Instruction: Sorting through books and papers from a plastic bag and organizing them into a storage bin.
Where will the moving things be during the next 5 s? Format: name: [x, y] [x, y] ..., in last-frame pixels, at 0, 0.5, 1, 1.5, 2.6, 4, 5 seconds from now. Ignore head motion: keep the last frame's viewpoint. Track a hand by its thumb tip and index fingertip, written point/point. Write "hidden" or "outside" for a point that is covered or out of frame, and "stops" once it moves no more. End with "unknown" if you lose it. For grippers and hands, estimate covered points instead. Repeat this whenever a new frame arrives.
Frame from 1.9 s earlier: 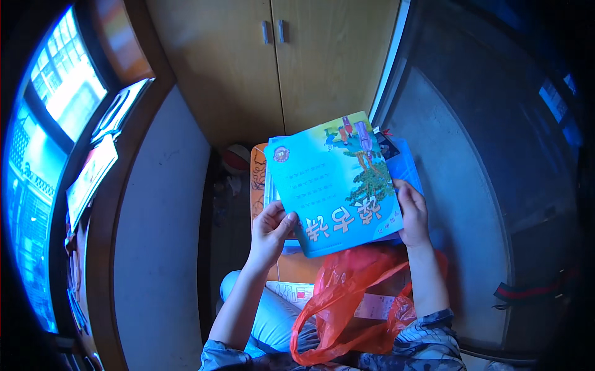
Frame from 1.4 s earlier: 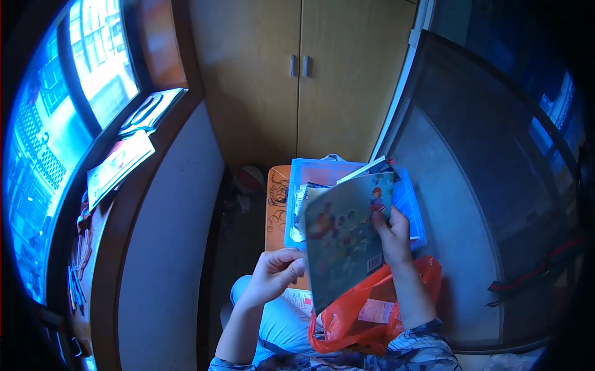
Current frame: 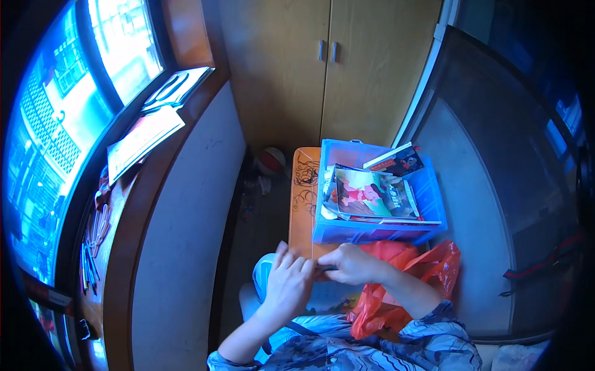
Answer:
blue children's poetry book: [321, 288] [300, 311] [297, 323] [299, 320] [304, 326] [315, 314] [307, 325]
left hand: [311, 272]/[305, 262] [293, 272]/[289, 281] [288, 290]/[286, 295] [290, 293]/[288, 291] [295, 300]/[295, 305] [303, 309]/[299, 301] [301, 295]/[298, 306]
right hand: [320, 272]/[319, 267] [301, 275]/[308, 271] [302, 296]/[296, 283] [305, 292]/[305, 287] [300, 301]/[303, 297] [313, 301]/[311, 307] [314, 298]/[311, 293]

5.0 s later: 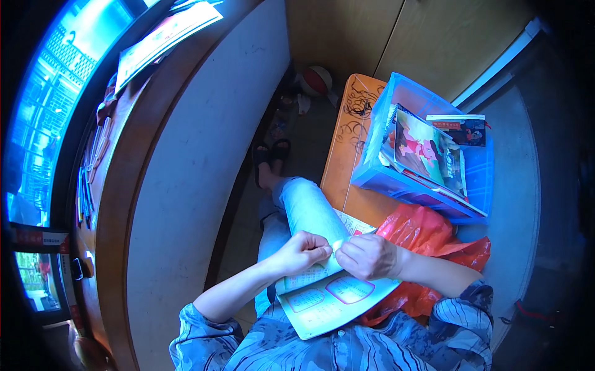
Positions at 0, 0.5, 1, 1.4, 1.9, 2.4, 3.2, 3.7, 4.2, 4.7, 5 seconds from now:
blue children's poetry book: [330, 289] [318, 262] [312, 277] [314, 243] [321, 244] [330, 235] [328, 239] [338, 237] [344, 238] [276, 181] [293, 186]
colorful book page: hidden hidden hidden hidden hidden hidden [350, 233] [375, 231] [378, 232] [438, 193] [471, 259]
left hand: [331, 251]/[324, 263] [306, 225]/[305, 225] [311, 216]/[313, 225] [282, 197]/[288, 191] [309, 216]/[302, 211] [346, 241]/[321, 219] [296, 242]/[290, 229] [277, 242]/[275, 239] [340, 197]/[336, 198] [214, 152]/[226, 156] [226, 150]/[240, 156]
right hand: [347, 260]/[345, 254] [323, 230]/[326, 226] [312, 243]/[316, 243] [352, 204]/[354, 210] [370, 214]/[369, 219] [358, 222]/[346, 224] [361, 222]/[356, 229] [397, 220]/[392, 217] [399, 216]/[394, 209] [484, 197]/[473, 196] [499, 259]/[493, 258]

